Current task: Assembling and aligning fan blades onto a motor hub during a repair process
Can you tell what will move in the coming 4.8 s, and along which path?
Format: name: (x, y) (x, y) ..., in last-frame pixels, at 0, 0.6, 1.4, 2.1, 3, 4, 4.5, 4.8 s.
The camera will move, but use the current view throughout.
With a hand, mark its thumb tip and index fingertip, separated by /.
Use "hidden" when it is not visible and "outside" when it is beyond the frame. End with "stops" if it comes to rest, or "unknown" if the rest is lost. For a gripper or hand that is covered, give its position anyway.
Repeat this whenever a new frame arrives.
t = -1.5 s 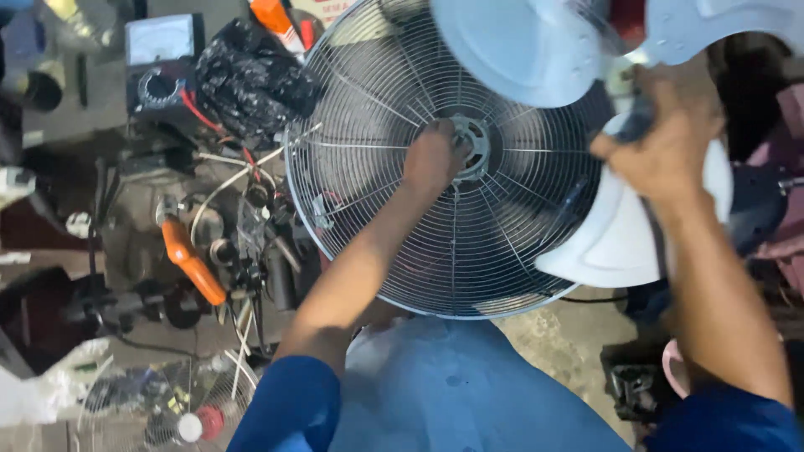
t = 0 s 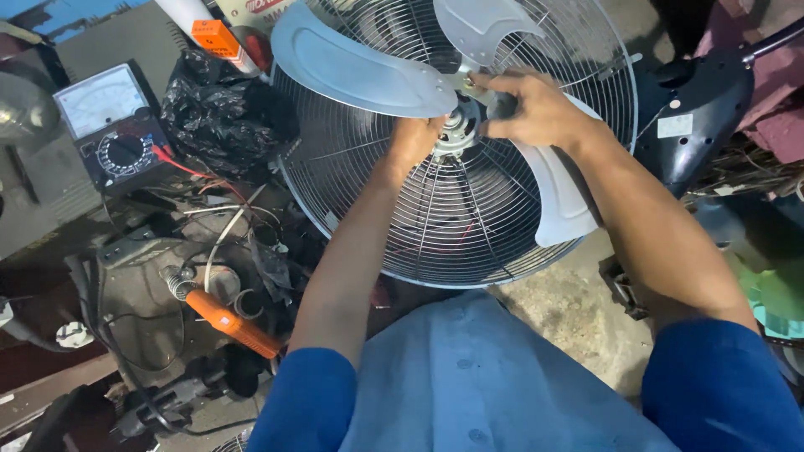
three-blade metal fan propeller: (467, 85) (459, 93) (456, 95) (459, 80) (508, 64) (490, 98) (499, 108) (400, 45)
left hand: (445, 115)/(446, 104) (447, 111)/(443, 104) (446, 110)/(438, 106) (447, 111)/(449, 100) (500, 125)/(496, 100) (480, 120)/(473, 122) (493, 127)/(482, 130) (398, 84)/(395, 78)
right hand: (487, 136)/(479, 83) (481, 142)/(466, 88) (477, 146)/(464, 95) (476, 138)/(472, 77) (549, 158)/(585, 118) (504, 157)/(500, 130) (499, 136)/(509, 143) (444, 213)/(445, 212)

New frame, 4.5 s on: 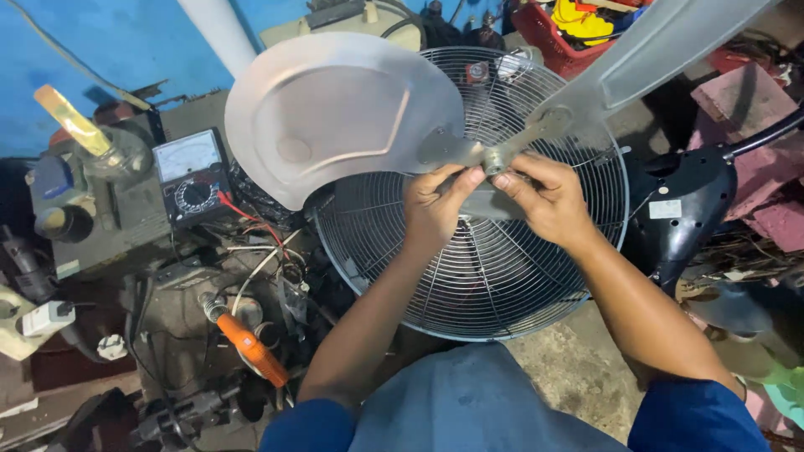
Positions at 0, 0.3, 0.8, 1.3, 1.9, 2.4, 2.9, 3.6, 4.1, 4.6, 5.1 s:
three-blade metal fan propeller: (492, 161) (419, 114) (283, 159) (350, 122) (488, 143) (530, 137) (537, 132) (526, 132) (517, 129) (526, 130) (527, 128)
thin dark metal hand tool: hidden hidden (337, 323) (363, 272) (571, 235) (576, 201) (567, 170) (557, 177) (545, 170) (556, 160) (549, 176)
left hand: (487, 174)/(480, 176) (416, 140)/(415, 136) (260, 164)/(261, 148) (344, 144)/(349, 153) (481, 154)/(474, 160) (521, 149)/(511, 153) (526, 140)/(522, 144) (516, 144)/(511, 147) (506, 138)/(502, 147) (517, 141)/(512, 143) (517, 139)/(515, 137)
right hand: (492, 181)/(501, 188) (448, 240)/(449, 239) (347, 310)/(339, 306) (359, 310)/(351, 297) (556, 243)/(562, 217) (578, 229)/(583, 205) (564, 199)/(565, 174) (551, 207)/(548, 176) (539, 205)/(533, 182) (559, 197)/(553, 184) (559, 187)/(544, 165)

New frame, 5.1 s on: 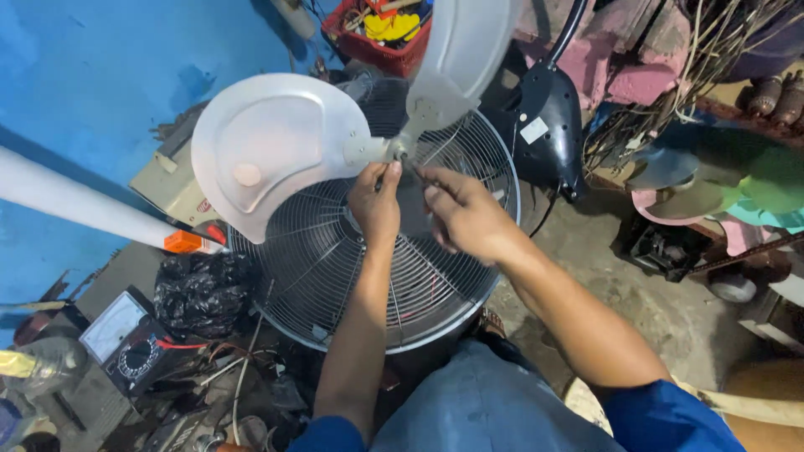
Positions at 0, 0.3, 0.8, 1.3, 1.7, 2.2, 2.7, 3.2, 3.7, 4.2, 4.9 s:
three-blade metal fan propeller: (398, 149) (400, 151) (379, 143) (377, 144) (380, 154) (392, 164) (391, 171) (387, 163) (409, 172) (413, 172) (396, 179)
thin dark metal hand tool: (423, 183) (426, 193) (473, 227) (476, 196) (432, 174) (415, 176) (404, 176) (407, 179) (422, 174) (420, 180) (418, 206)
left hand: (394, 163)/(393, 161) (399, 164)/(396, 166) (376, 154)/(379, 163) (366, 147)/(381, 148) (365, 162)/(384, 169) (376, 175)/(398, 183) (389, 209)/(392, 173) (379, 206)/(387, 205) (400, 203)/(398, 201) (416, 189)/(400, 182) (401, 195)/(399, 197)
right hand: (433, 189)/(418, 175) (428, 191)/(413, 176) (492, 238)/(461, 207) (461, 201)/(449, 181) (440, 189)/(423, 172) (429, 194)/(415, 182) (402, 186)/(396, 183) (424, 199)/(411, 185) (432, 193)/(422, 182) (432, 196)/(421, 183) (441, 219)/(428, 209)

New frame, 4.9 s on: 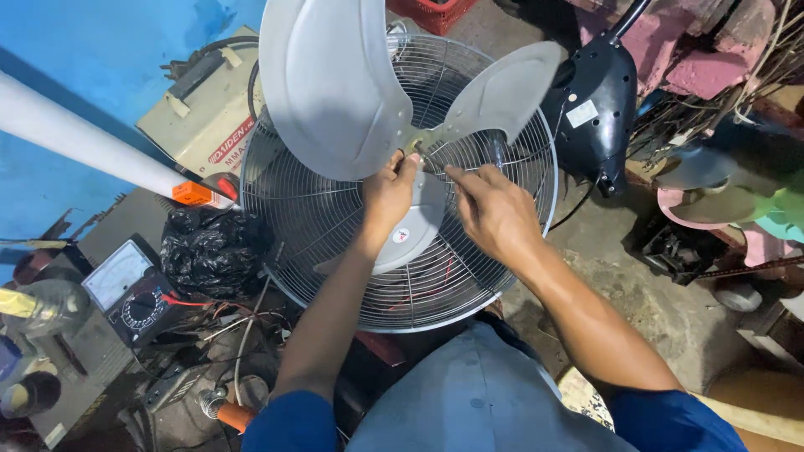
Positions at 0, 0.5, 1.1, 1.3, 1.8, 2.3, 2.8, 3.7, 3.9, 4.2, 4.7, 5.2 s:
thin dark metal hand tool: (438, 173) (436, 158) (421, 154) (423, 148) (429, 148) (427, 150) (431, 156) (438, 187) (429, 170) (436, 167) (431, 167) (426, 164)
left hand: (419, 160)/(417, 163) (424, 150)/(415, 154) (415, 139)/(414, 152) (411, 148)/(410, 158) (423, 150)/(417, 157) (419, 142)/(416, 150) (420, 152)/(417, 157) (422, 153)/(422, 157) (414, 147)/(411, 168) (416, 153)/(413, 166) (420, 150)/(416, 159) (413, 149)/(413, 162)
right hand: (462, 189)/(448, 178) (448, 185)/(432, 163) (437, 193)/(424, 164) (443, 177)/(430, 157) (446, 168)/(428, 152) (445, 168)/(425, 156) (439, 169)/(426, 156) (447, 172)/(434, 156) (445, 188)/(432, 167) (446, 182)/(435, 171) (445, 189)/(429, 170) (446, 190)/(429, 167)

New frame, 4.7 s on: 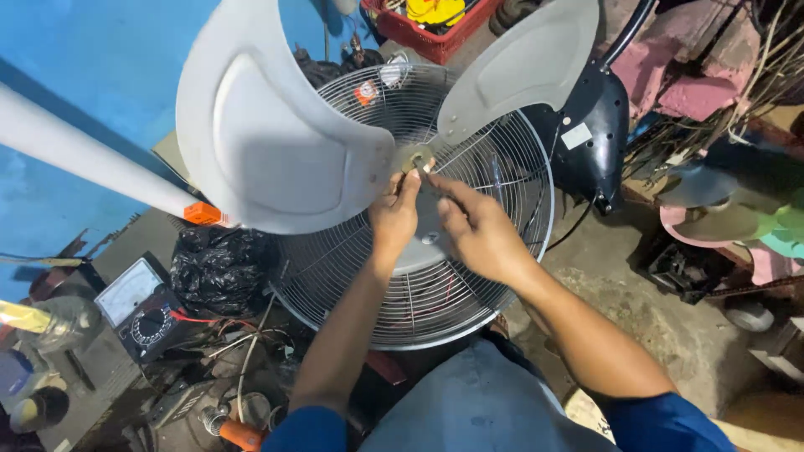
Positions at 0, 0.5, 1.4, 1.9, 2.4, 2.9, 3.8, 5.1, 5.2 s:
three-blade metal fan propeller: (416, 159) (408, 159) (421, 165) (440, 170) (452, 169) (453, 170) (454, 173) (462, 171) (460, 170)
thin dark metal hand tool: (432, 186) (427, 183) (431, 182) (449, 186) (460, 188) (463, 191) (465, 191) (479, 210) (478, 213)
left hand: (422, 169)/(417, 178) (415, 169)/(415, 181) (421, 180)/(421, 184) (439, 183)/(437, 188) (453, 183)/(446, 187) (453, 180)/(444, 183) (457, 185)/(454, 194) (463, 186)/(461, 192) (463, 185)/(455, 191)
right hand: (447, 207)/(430, 189) (447, 208)/(431, 186) (447, 208)/(430, 182) (465, 215)/(452, 187) (479, 217)/(466, 188) (490, 223)/(471, 191) (479, 209)/(461, 187) (488, 203)/(474, 188) (487, 210)/(475, 195)

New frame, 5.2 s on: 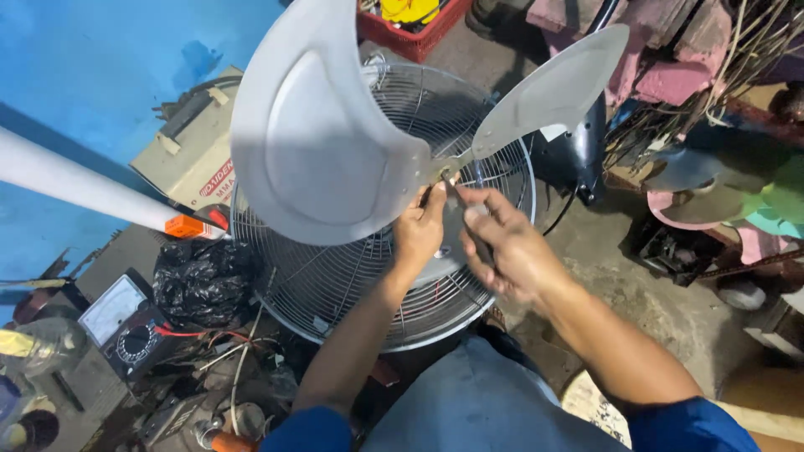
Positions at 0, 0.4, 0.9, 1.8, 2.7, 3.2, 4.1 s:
three-blade metal fan propeller: (445, 169) (442, 171) (442, 173) (435, 180) (420, 178) (429, 171) (433, 172)
thin dark metal hand tool: (464, 213) (462, 201) (459, 199) (444, 195) (432, 196) (454, 208) (459, 216)
left hand: (449, 185)/(441, 190) (443, 186)/(437, 191) (445, 191)/(436, 197) (434, 197)/(434, 204) (418, 193)/(413, 206) (432, 180)/(430, 191) (425, 191)/(430, 185)
right hand: (473, 211)/(460, 195) (470, 212)/(455, 192) (470, 216)/(456, 189) (470, 231)/(451, 197) (472, 232)/(443, 201) (462, 234)/(442, 200) (469, 203)/(456, 198)

